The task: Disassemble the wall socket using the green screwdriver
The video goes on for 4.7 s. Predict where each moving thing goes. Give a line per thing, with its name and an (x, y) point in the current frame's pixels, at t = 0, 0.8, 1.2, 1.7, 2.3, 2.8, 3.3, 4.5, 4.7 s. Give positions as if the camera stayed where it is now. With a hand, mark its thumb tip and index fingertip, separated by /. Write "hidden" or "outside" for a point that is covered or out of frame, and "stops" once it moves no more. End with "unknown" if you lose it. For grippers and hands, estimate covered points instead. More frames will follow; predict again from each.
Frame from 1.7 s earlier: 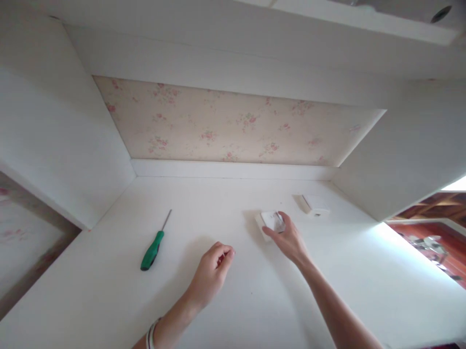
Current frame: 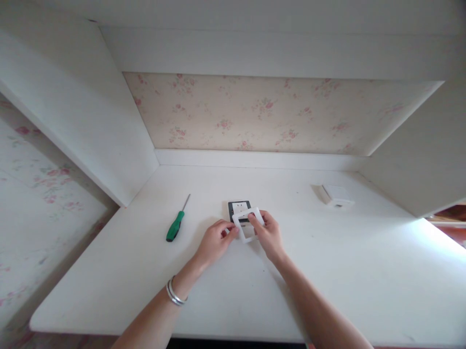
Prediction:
white socket cover frame: (249, 224) (178, 182) (168, 183) stops
green-handled screwdriver: (178, 221) (178, 221) (178, 221) (182, 217) (243, 221) (257, 213) (278, 178) (267, 190) (265, 190)
left hand: (238, 229)/(239, 229) (180, 187)/(180, 185) (169, 193)/(172, 189) (184, 220)/(184, 210) (244, 212)/(248, 208) (240, 214)/(243, 205) (242, 225)/(231, 200) unknown
right hand: (251, 215)/(250, 217) (256, 215)/(253, 213) (256, 216)/(252, 214) (248, 226)/(244, 221) (242, 238)/(236, 222) (257, 226)/(257, 211) (287, 163)/(288, 160) (276, 171)/(265, 181) (274, 172)/(263, 182)

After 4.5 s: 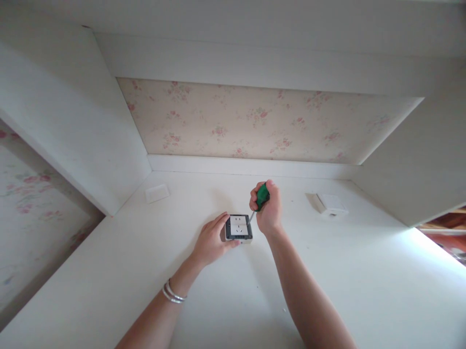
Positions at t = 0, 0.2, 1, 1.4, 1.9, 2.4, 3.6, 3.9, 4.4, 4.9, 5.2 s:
green-handled screwdriver: (260, 201) (258, 201) (266, 198) (267, 198) (269, 198) (272, 198) (260, 197) (263, 201) (261, 198) (255, 200) (256, 199)
right hand: (269, 181)/(258, 191) (267, 182)/(256, 192) (278, 180)/(268, 189) (279, 180)/(269, 189) (283, 179)/(273, 188) (289, 180)/(278, 188) (253, 187)/(261, 182) (256, 190)/(263, 185) (254, 185)/(265, 172) (252, 191)/(252, 181) (250, 188)/(255, 183)

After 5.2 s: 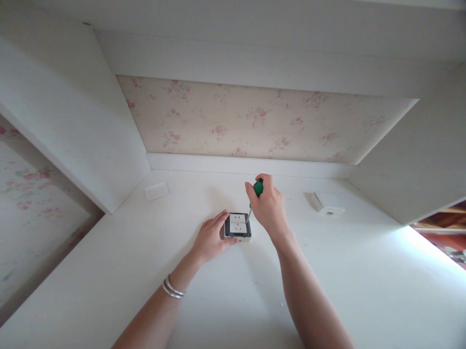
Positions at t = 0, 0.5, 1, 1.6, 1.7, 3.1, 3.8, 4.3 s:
right hand: (249, 186)/(254, 181) (253, 190)/(253, 182) (248, 188)/(257, 168) (248, 191)/(250, 175) (246, 189)/(252, 178) (253, 188)/(250, 183) (251, 186)/(259, 174) (254, 185)/(257, 178)

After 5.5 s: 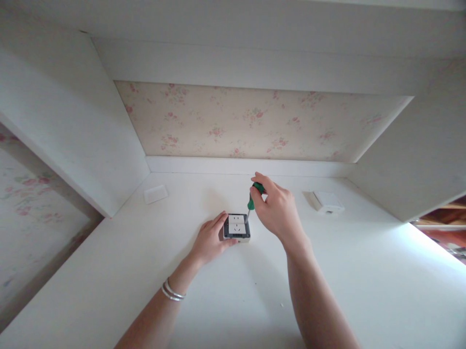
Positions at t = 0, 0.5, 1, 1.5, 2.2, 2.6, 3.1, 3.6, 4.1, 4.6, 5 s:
right hand: (256, 188)/(251, 178) (254, 191)/(248, 180) (253, 189)/(247, 177) (251, 190)/(243, 179) (251, 189)/(249, 184) (254, 188)/(253, 187) (254, 190)/(250, 181) (251, 192)/(247, 180) (251, 184)/(259, 187) (248, 202)/(245, 190) (244, 204)/(244, 193)

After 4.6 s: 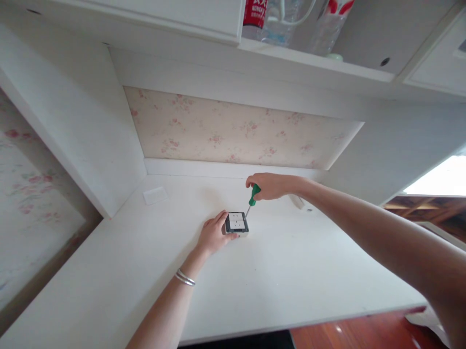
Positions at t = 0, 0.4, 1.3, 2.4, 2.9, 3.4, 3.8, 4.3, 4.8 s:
right hand: (251, 198)/(247, 189) (249, 199)/(247, 191) (251, 202)/(246, 191) (244, 195)/(249, 190) (245, 194)/(247, 190) (248, 198)/(247, 191) (246, 194)/(246, 192) (250, 197)/(244, 190) (244, 192)/(246, 190)

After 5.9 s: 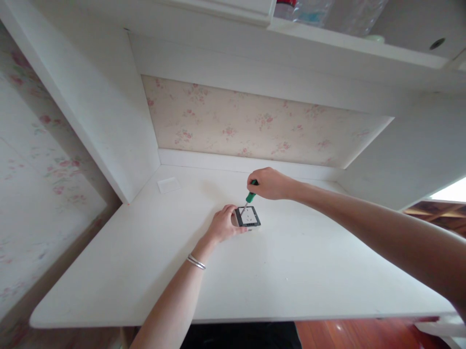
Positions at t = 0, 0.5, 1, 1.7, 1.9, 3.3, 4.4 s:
right hand: (251, 185)/(251, 190) (241, 190)/(251, 194) (244, 196)/(243, 190) (241, 186)/(243, 187) (245, 191)/(239, 191) (245, 190)/(242, 187) (247, 195)/(238, 190)

